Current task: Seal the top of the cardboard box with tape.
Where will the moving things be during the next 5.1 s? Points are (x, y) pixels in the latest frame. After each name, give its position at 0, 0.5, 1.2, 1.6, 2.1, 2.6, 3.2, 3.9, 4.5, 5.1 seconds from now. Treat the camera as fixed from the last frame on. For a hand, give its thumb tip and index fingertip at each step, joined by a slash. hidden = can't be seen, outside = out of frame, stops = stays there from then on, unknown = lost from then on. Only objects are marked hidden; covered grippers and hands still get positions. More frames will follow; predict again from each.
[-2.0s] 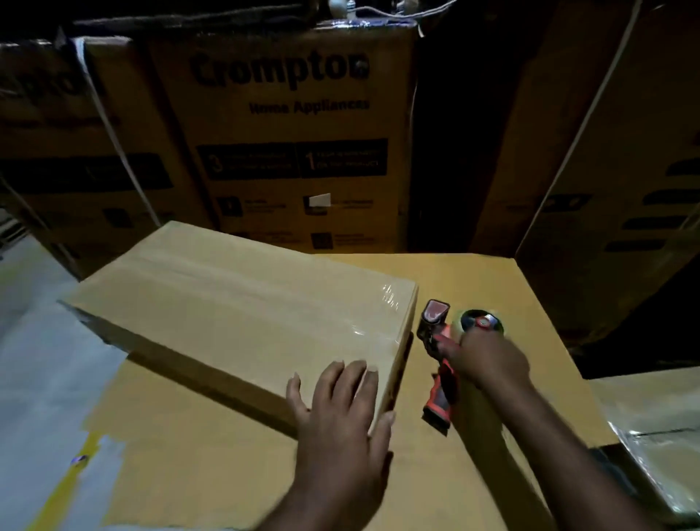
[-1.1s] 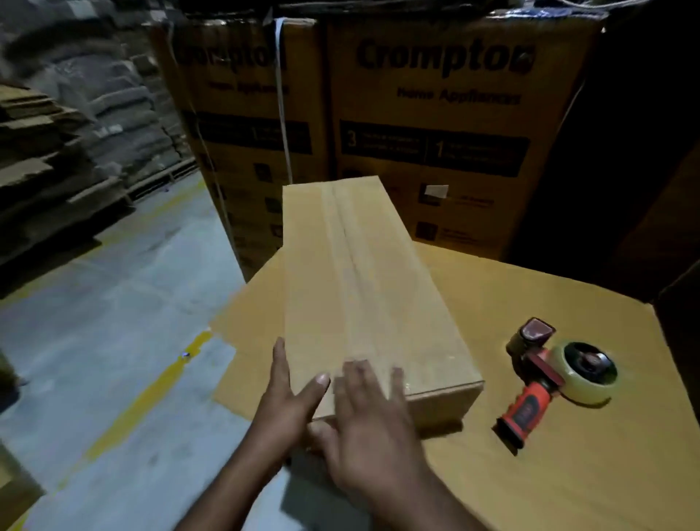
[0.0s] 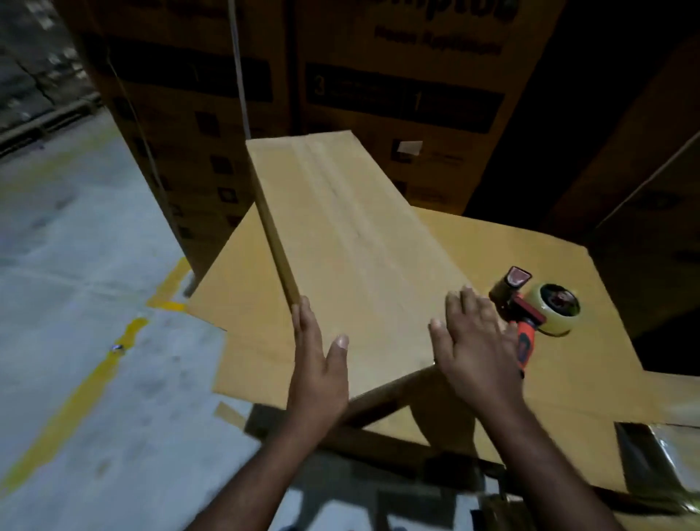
long flat brown cardboard box: (350, 263) (349, 265) (348, 258) (358, 259) (360, 249) (349, 236) (349, 237) (317, 233) (326, 216) (343, 232)
left hand: (342, 333)/(305, 292) (349, 340)/(325, 294) (351, 342)/(361, 312) (387, 269)/(380, 242) (307, 154)/(304, 144) (292, 140)/(287, 137) (242, 143)/(235, 132) (156, 183)/(157, 194) (143, 212)/(145, 232) (252, 325)/(227, 343)
right hand: (433, 320)/(446, 290) (472, 284)/(474, 289) (377, 314)/(375, 298) (407, 316)/(403, 277) (401, 312)/(397, 290) (368, 238)/(398, 233) (419, 293)/(463, 292) (432, 233)/(456, 212) (376, 267)/(382, 257) (409, 268)/(410, 256)

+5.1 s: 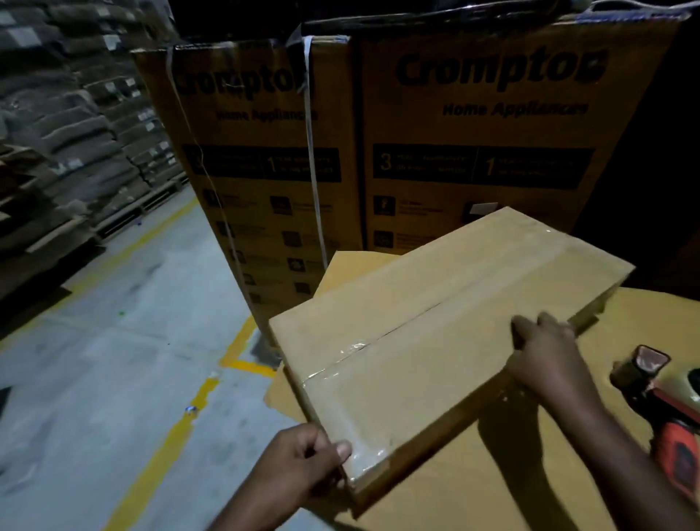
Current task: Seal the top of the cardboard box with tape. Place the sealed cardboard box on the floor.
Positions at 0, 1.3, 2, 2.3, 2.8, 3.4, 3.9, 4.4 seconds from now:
long flat brown cardboard box: (437, 328) (424, 334) (426, 335) (433, 307) outside hidden outside outside
left hand: (352, 452)/(324, 471) (280, 313)/(298, 314) (353, 299)/(329, 311) (346, 287)/(321, 304) (517, 353)/(455, 343) outside outside outside
right hand: (516, 363)/(515, 349) (306, 405)/(333, 391) (395, 401)/(449, 419) (411, 396)/(491, 384) outside unknown

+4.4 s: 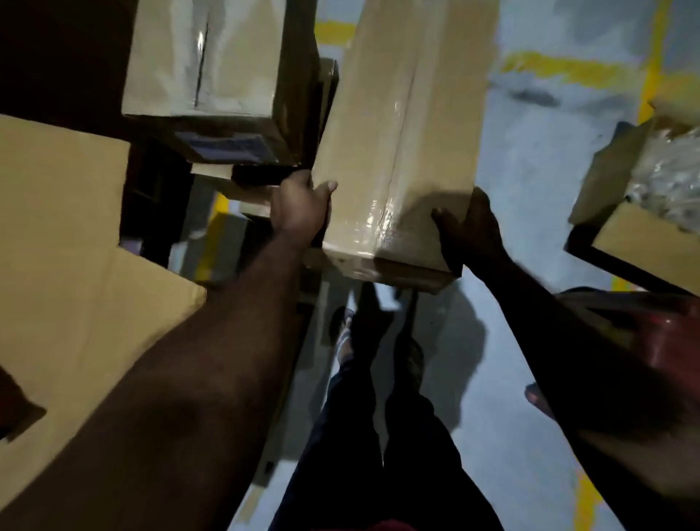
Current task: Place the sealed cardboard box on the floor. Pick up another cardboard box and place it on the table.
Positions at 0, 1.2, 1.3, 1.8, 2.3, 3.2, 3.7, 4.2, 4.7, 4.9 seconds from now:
long flat brown cardboard box: (402, 137) (378, 166) stops
left hand: (333, 181)/(318, 194) (299, 218)/(289, 197) (239, 251)/(231, 229) outside outside outside outside outside outside outside
right hand: (431, 209)/(462, 195) (314, 219)/(315, 209) (260, 237)/(263, 223) outside outside outside outside outside outside outside

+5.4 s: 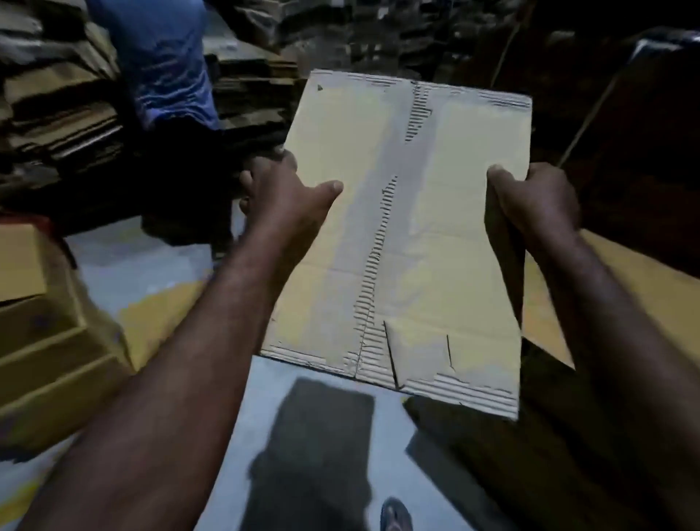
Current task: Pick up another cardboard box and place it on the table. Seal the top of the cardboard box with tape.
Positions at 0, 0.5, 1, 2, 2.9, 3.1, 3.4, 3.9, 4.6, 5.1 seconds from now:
tall cardboard box with torn top surface: (396, 241) (620, 252) outside (698, 282) outside outside outside outside outside outside
left hand: (338, 179)/(289, 157) (611, 174)/(562, 169) outside/(685, 199) outside outside/(699, 194) outside outside outside outside outside
right hand: (498, 166)/(510, 182) outside outside outside outside outside outside outside outside outside

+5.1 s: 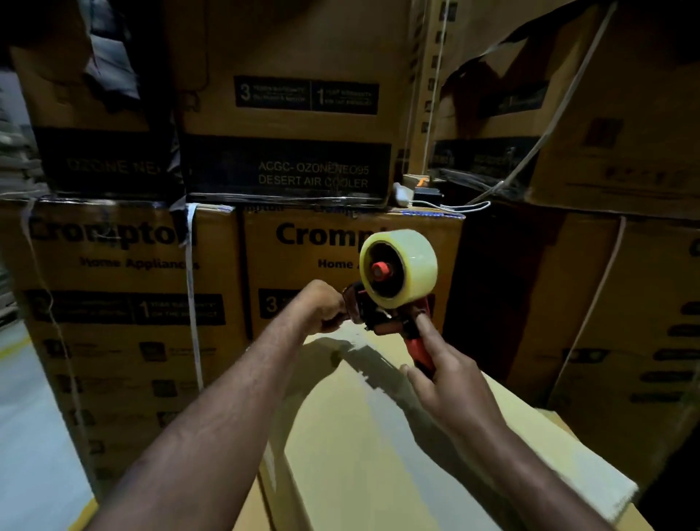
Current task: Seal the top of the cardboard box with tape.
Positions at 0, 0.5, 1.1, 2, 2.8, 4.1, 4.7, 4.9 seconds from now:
tall cardboard box with torn top surface: (410, 443) (384, 441) (389, 435) (388, 445) (406, 463) (430, 497) (423, 498) (420, 497)
red and black tape dispenser with tape roll: (396, 307) (386, 321) (395, 330) (370, 336) (423, 391) (490, 437) (589, 520) (595, 526)
left hand: (344, 308)/(348, 315) (334, 318)/(330, 320) (331, 320)/(330, 325) (336, 319)/(323, 338) (340, 321)/(333, 328) outside/(448, 484) outside/(457, 452) outside/(468, 455)
right hand: (399, 363)/(421, 303) (399, 375)/(416, 318) (405, 387)/(419, 329) (388, 381)/(394, 324) (464, 460)/(445, 379) (537, 521)/(498, 411) outside/(606, 484) outside/(621, 489)

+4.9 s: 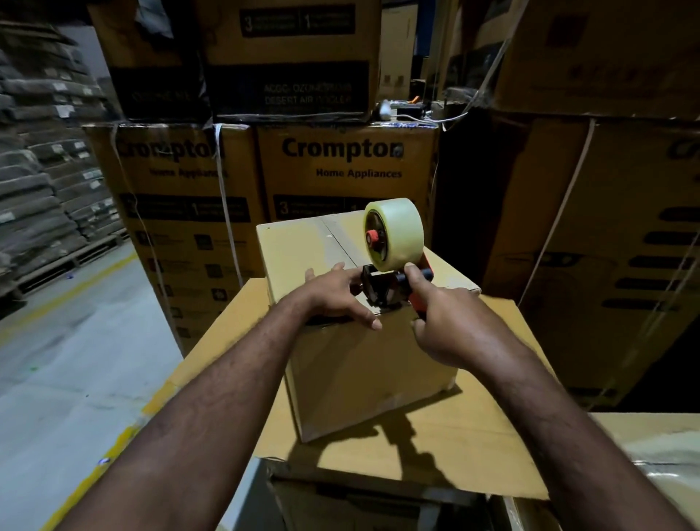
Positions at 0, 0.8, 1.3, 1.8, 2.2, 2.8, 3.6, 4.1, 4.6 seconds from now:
red and black tape dispenser with tape roll: (394, 265) (423, 319) (430, 347) (427, 351) (430, 360) (429, 386) (415, 387) (493, 360) (512, 328)
left hand: (382, 325)/(376, 272) (371, 321)/(387, 304) (368, 321)/(402, 309) (392, 329)/(404, 305) (394, 337)/(403, 318) (393, 360)/(398, 301) (378, 341)/(399, 293) (403, 323)/(392, 302) (417, 322)/(394, 302)
right hand: (420, 314)/(413, 250) (435, 388)/(454, 313) (431, 417)/(462, 359) (428, 420)/(460, 367) (427, 432)/(461, 381) (426, 468)/(465, 416) (409, 450)/(434, 391) (479, 414)/(517, 357) (495, 396)/(544, 330)

